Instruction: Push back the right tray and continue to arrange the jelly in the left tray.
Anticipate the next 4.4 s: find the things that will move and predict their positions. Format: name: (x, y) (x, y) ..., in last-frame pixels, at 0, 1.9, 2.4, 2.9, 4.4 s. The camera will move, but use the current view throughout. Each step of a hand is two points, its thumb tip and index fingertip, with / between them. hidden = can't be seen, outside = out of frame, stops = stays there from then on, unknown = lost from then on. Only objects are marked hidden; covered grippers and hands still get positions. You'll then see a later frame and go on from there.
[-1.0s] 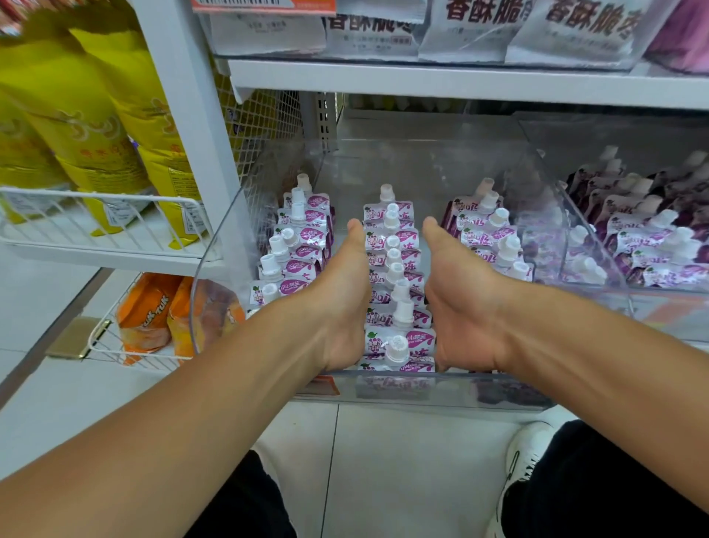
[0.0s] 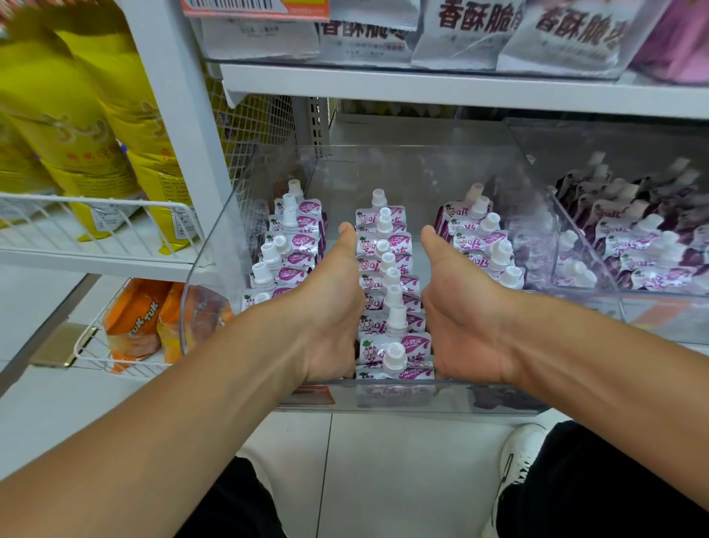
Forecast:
row of purple-and-white jelly pouches: (390, 293) (376, 300) stops
row of purple-and-white jelly pouches: (285, 264) hidden hidden (291, 280) (268, 283)
left hand: (369, 228)/(388, 290) (202, 305)/(195, 344) unknown

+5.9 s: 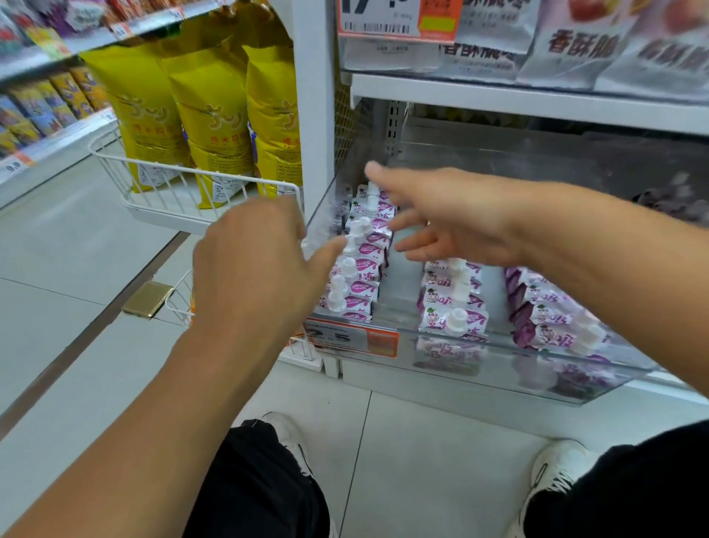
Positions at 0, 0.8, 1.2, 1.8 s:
clear plastic tray: (471, 266) (497, 238) (485, 216) (482, 219)
left hand: (352, 238)/(308, 243) (407, 283)/(409, 273) (412, 252)/(412, 245) (387, 273)/(396, 268)
right hand: (367, 158)/(372, 186) (520, 303)/(525, 302) (505, 262)/(524, 266) (520, 309)/(527, 302)

